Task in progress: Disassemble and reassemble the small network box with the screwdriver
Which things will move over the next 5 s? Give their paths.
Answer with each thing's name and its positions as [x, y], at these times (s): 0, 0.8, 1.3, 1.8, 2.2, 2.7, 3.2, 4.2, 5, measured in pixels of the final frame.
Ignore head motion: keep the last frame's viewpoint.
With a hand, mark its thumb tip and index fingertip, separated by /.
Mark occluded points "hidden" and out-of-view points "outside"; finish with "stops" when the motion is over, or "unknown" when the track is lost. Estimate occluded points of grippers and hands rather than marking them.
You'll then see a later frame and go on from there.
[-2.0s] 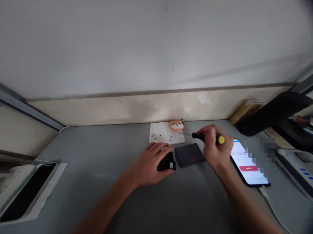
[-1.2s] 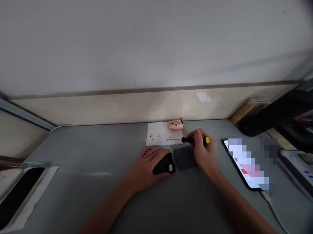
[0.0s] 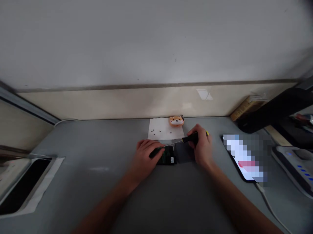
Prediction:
black and yellow screwdriver: [190, 138] [189, 139] [187, 141] [206, 143] [194, 143] [189, 146] [186, 145] [181, 136] [179, 137]
small black screw: [165, 146] [163, 148] [165, 148] [176, 148] [174, 152] hidden hidden hidden hidden
left hand: [161, 147]/[164, 148] [160, 147]/[163, 149] [161, 150]/[165, 150] [170, 164]/[170, 144] [169, 163]/[170, 144] [170, 163]/[170, 145] [170, 163]/[171, 148] [168, 164]/[167, 156] [168, 163]/[168, 155]
right hand: [195, 123]/[189, 136] [193, 123]/[189, 136] [192, 128]/[186, 139] [218, 128]/[203, 140] [199, 127]/[192, 140] [186, 135]/[185, 146] [181, 135]/[183, 146] [171, 126]/[178, 136] [187, 123]/[176, 129]

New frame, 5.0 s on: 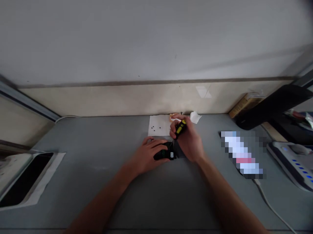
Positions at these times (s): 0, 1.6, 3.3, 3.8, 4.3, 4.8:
black and yellow screwdriver: [179, 130] [178, 131] [254, 143] [180, 131] [174, 130] [176, 130]
right hand: [187, 116]/[176, 123] [184, 116]/[176, 122] outside/[240, 134] [183, 112]/[182, 129] [180, 119]/[172, 124] [182, 116]/[178, 123]

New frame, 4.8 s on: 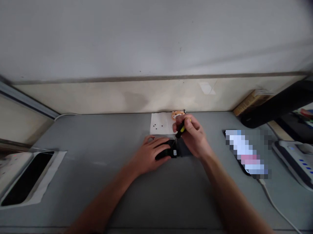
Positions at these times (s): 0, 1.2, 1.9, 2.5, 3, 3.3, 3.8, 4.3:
black and yellow screwdriver: [180, 131] [190, 130] [186, 128] [184, 129] [185, 129] [190, 132] [191, 125] [186, 129]
small black screw: [173, 128] [173, 128] [173, 128] [173, 128] [173, 128] [173, 128] [173, 128] [161, 139]
left hand: [170, 156]/[171, 148] [170, 155]/[171, 149] [170, 156]/[170, 149] [169, 155]/[171, 149] [169, 155]/[171, 149] [170, 156]/[170, 149] [162, 147]/[167, 145] [159, 140]/[161, 138]
right hand: [188, 117]/[182, 123] [185, 118]/[189, 126] [197, 110]/[183, 122] [195, 112]/[183, 120] [195, 113]/[183, 124] [183, 118]/[188, 127] [188, 114]/[188, 123] [194, 110]/[188, 126]

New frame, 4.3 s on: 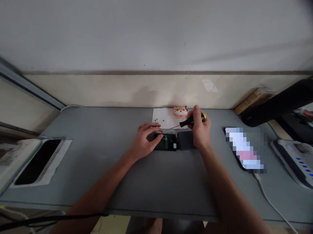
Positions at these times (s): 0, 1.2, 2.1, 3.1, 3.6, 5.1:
black and yellow screwdriver: [187, 122] [181, 125] [174, 130] [172, 139] [172, 136] [171, 123]
left hand: [160, 133]/[162, 131] [153, 128]/[156, 130] [156, 134]/[158, 136] stops
right hand: [195, 104]/[188, 119] [181, 112]/[181, 124] [166, 123]/[170, 131] [164, 130]/[168, 140] [165, 126]/[171, 137] [170, 108]/[172, 115]

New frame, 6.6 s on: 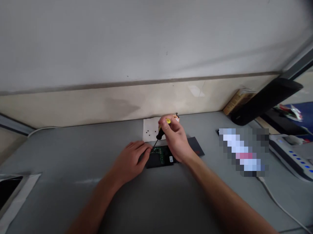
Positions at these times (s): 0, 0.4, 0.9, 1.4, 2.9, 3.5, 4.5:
black and yellow screwdriver: [161, 132] [161, 134] [164, 139] [167, 141] [176, 159] [172, 157] [180, 129]
network box base with circuit board: [159, 157] [159, 156] [160, 157] [160, 157] [149, 160] [152, 160] [162, 158]
dark gray network box cover: [194, 147] [194, 147] [194, 147] [194, 147] [160, 160] [157, 161] [163, 156]
left hand: [148, 149]/[152, 150] [146, 147]/[147, 150] [147, 148]/[147, 146] [143, 153]/[153, 151] [152, 170]/[153, 141] [152, 170]/[155, 151] [152, 165]/[154, 151]
right hand: [162, 117]/[161, 123] [171, 118]/[156, 117] [163, 124]/[157, 136] [161, 124]/[165, 129] [164, 171]/[157, 153] [163, 173]/[155, 156] [182, 121]/[178, 127]

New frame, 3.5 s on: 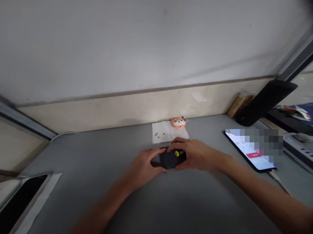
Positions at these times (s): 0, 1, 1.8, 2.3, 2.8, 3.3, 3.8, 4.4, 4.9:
black and yellow screwdriver: [183, 154] [188, 128] [189, 129] [181, 139] [183, 139] [183, 139] [180, 134] [176, 136] [185, 135]
network box base with circuit board: [163, 159] [174, 156] [169, 153] [171, 152] [170, 152] [170, 153] [170, 152] [156, 155] [158, 155]
dark gray network box cover: [169, 158] [175, 152] [169, 150] [170, 149] [170, 149] [169, 150] [170, 149] [157, 152] [159, 152]
small black screw: [164, 133] [164, 133] [164, 131] [160, 149] [162, 151] hidden hidden hidden hidden
left hand: [164, 170]/[165, 151] [165, 162]/[165, 150] [154, 147]/[155, 155] [156, 156]/[157, 148] [158, 155]/[159, 149] [158, 154]/[159, 154] [159, 155]/[162, 152] [146, 156]/[151, 154] [157, 154]/[160, 155]
right hand: [175, 169]/[167, 154] [191, 119]/[186, 127] [193, 120]/[189, 127] [188, 131]/[185, 135] [188, 130]/[187, 135] [188, 129]/[187, 135] [182, 125]/[181, 132] [177, 126]/[177, 134] [190, 121]/[187, 131]

